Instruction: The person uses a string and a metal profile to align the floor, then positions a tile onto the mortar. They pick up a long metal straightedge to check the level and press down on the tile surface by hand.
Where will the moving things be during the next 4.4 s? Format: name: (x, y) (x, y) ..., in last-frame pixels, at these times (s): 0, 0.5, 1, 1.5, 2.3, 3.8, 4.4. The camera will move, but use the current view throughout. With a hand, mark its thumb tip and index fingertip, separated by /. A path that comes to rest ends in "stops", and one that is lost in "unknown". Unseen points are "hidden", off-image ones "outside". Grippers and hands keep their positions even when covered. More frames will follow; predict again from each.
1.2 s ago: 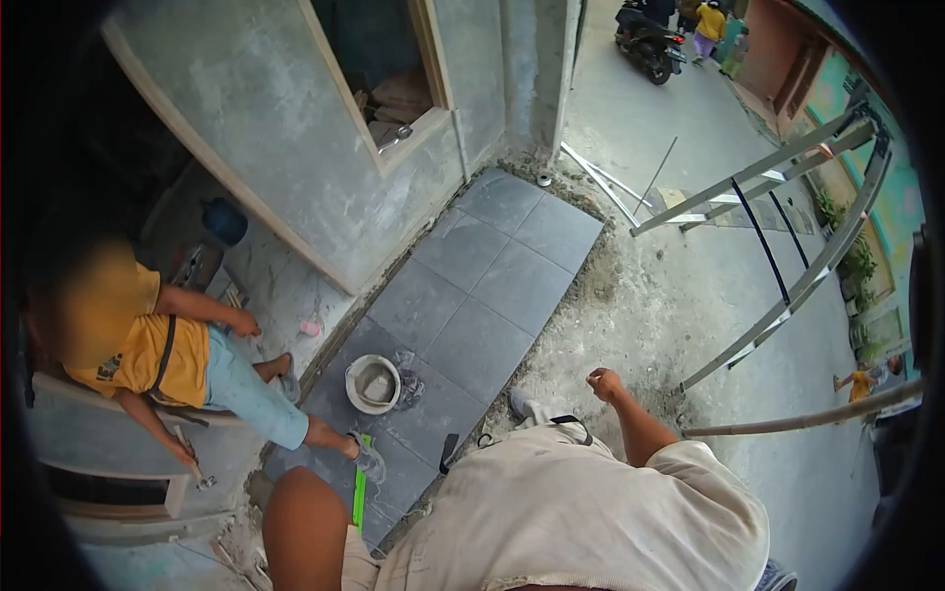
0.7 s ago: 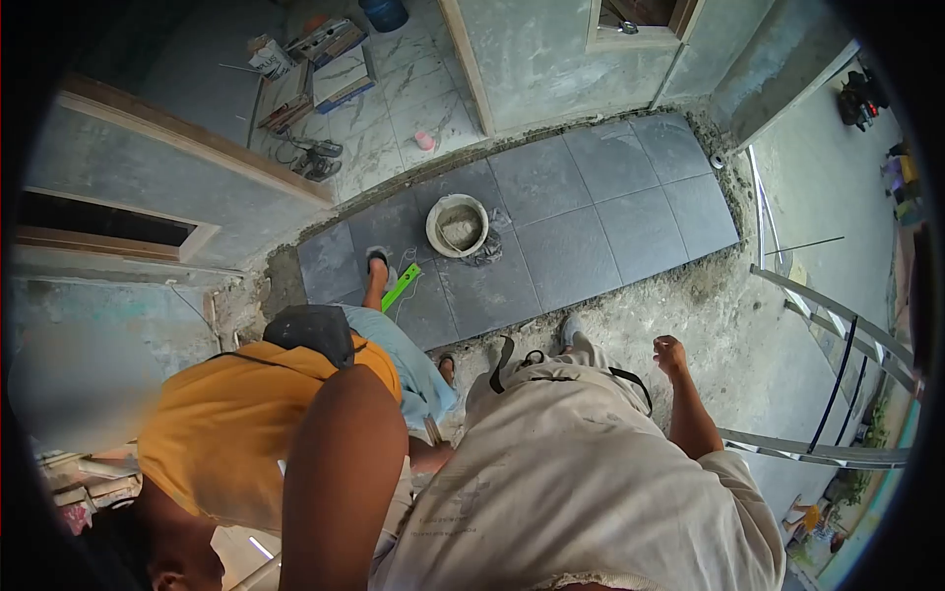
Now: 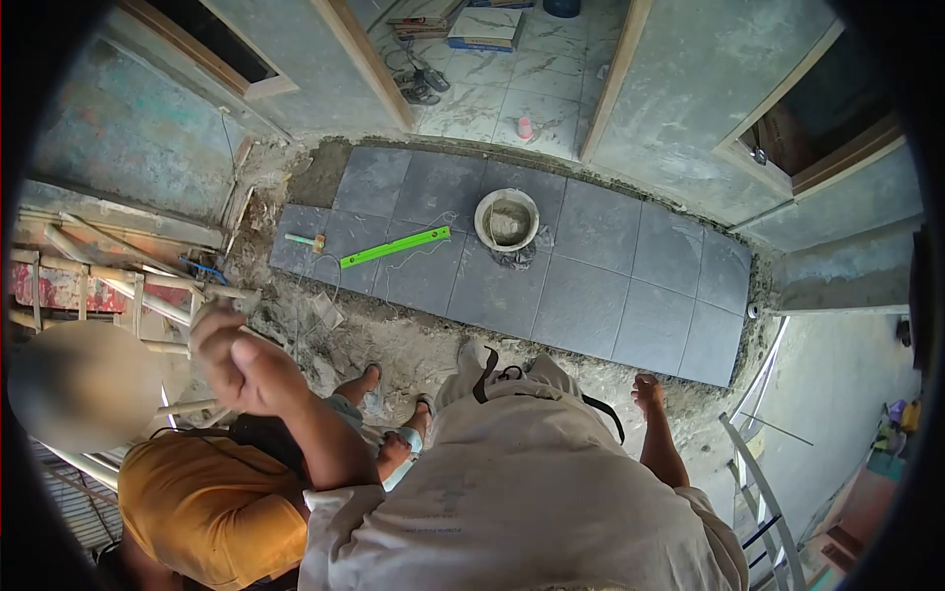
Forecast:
left hand: (262, 356)/(261, 343) (464, 463)/(459, 463) (464, 451)/(464, 450) (472, 465)/(474, 461) (448, 456)/(443, 459) (423, 447)/(419, 449) (415, 370)/(406, 365)
right hand: (635, 376)/(634, 376) (636, 316)/(635, 314) (618, 282)/(617, 277) (603, 283)/(600, 280) (620, 318)/(621, 314) (586, 340)/(589, 337) (604, 365)/(611, 362)

